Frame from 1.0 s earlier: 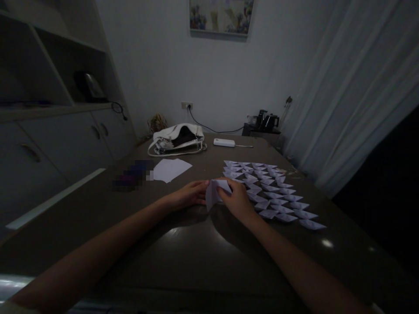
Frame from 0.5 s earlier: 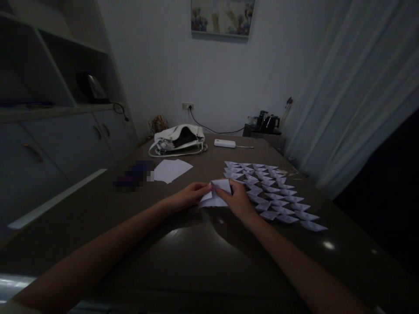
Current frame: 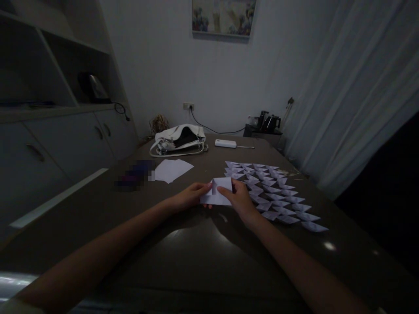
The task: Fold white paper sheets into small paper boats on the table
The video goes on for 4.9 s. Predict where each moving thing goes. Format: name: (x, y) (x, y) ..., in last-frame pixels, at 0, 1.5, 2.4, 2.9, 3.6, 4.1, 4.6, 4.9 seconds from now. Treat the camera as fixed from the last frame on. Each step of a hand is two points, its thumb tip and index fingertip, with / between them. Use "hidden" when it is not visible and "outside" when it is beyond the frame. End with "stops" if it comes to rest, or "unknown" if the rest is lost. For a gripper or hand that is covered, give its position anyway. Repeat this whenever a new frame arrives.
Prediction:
partly folded white paper sheet: (218, 193) (219, 178) (217, 177) (220, 176) stops
left hand: (214, 185)/(215, 197) (219, 189)/(214, 181) (216, 183)/(214, 186) (215, 183)/(212, 188) (214, 182)/(212, 186) (214, 180)/(211, 186) stops
right hand: (217, 188)/(217, 185) (217, 183)/(216, 181) (220, 182)/(219, 185) stops

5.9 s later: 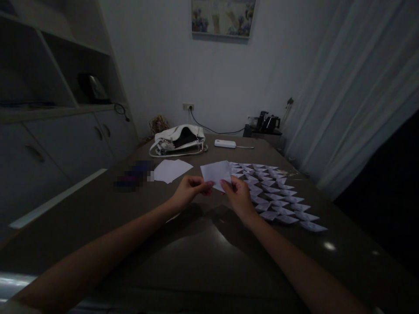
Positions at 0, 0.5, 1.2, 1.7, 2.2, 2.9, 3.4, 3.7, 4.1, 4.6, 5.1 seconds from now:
left hand: (215, 184)/(210, 191) (216, 186)/(211, 192) (217, 189)/(212, 194) (214, 183)/(211, 194) (216, 187)/(212, 197) (219, 192)/(213, 198) (221, 195)/(214, 203) (222, 198)/(217, 207) (223, 199)/(217, 207) (213, 180)/(211, 195) (212, 181)/(207, 194)

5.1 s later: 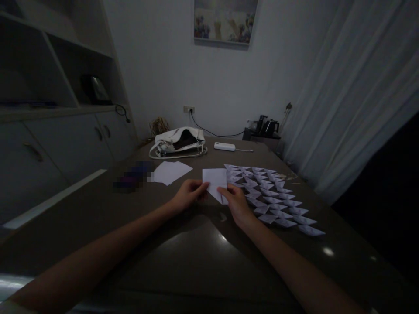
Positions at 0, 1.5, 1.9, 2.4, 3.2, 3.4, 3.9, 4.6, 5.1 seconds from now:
partly folded white paper sheet: (215, 182) (217, 181) (216, 181) (215, 193) (217, 200) (215, 208) (212, 211) stops
left hand: (210, 183)/(206, 196) (211, 185)/(204, 193) (211, 185)/(205, 193) (212, 185)/(205, 193) (213, 197)/(203, 208) (210, 206)/(206, 202) (209, 206)/(211, 200) stops
right hand: (217, 188)/(216, 188) (218, 185)/(215, 187) (217, 186)/(215, 188) (209, 198)/(210, 194) (219, 189)/(218, 187) (217, 197)/(215, 195) (217, 204)/(213, 201) (217, 212)/(214, 208) (218, 212)/(214, 209)

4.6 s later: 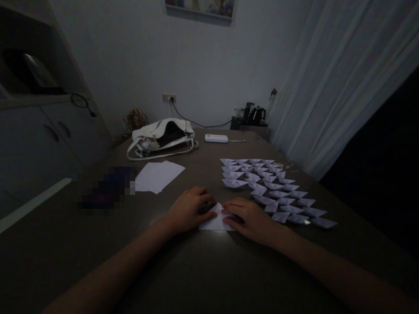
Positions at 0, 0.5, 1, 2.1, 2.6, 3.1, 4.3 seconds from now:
partly folded white paper sheet: (217, 219) (217, 219) (218, 219) (220, 220) (223, 220) (224, 227) (224, 226)
left hand: (215, 215)/(216, 204) (216, 215)/(217, 204) (216, 214)/(219, 205) (218, 216)/(221, 217) (217, 219)/(221, 220) stops
right hand: (226, 220)/(221, 215) (226, 220)/(221, 216) (226, 219)/(221, 217) (226, 218)/(222, 217) (227, 205)/(223, 205) (223, 208)/(224, 210) (236, 223)/(229, 205)

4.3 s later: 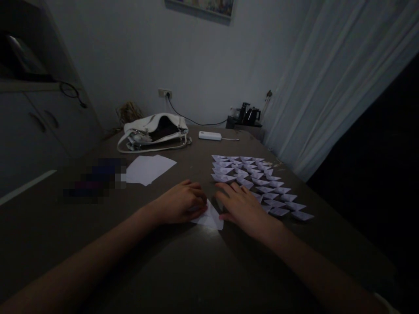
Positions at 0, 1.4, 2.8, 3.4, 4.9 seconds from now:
right hand: (221, 214)/(215, 198) (210, 195)/(209, 197) (212, 220)/(208, 212) (210, 221)/(210, 210) (212, 207)/(208, 208)

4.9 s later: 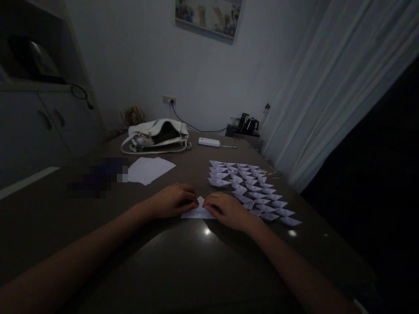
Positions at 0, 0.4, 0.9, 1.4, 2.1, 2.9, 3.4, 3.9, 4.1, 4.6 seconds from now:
partly folded white paper sheet: (199, 210) (199, 210) (199, 210) (198, 210) (203, 198) (203, 197) (203, 198) (202, 198) (202, 200) (198, 206)
left hand: (196, 205)/(197, 207) (196, 205)/(197, 207) (197, 210)/(197, 207) (196, 210)/(194, 207) (196, 200)/(197, 199) (199, 200)/(198, 199) (201, 198)/(201, 193) (203, 202)/(203, 189) (203, 202)/(202, 190) (204, 206)/(202, 194)
right hand: (206, 208)/(203, 210) (204, 209)/(203, 208) (203, 207)/(202, 208) (203, 208)/(203, 206) (202, 203)/(203, 196) (206, 197)/(204, 198) (206, 194)/(206, 194) (205, 195)/(206, 188) (207, 192)/(206, 189) (204, 196)/(203, 192)

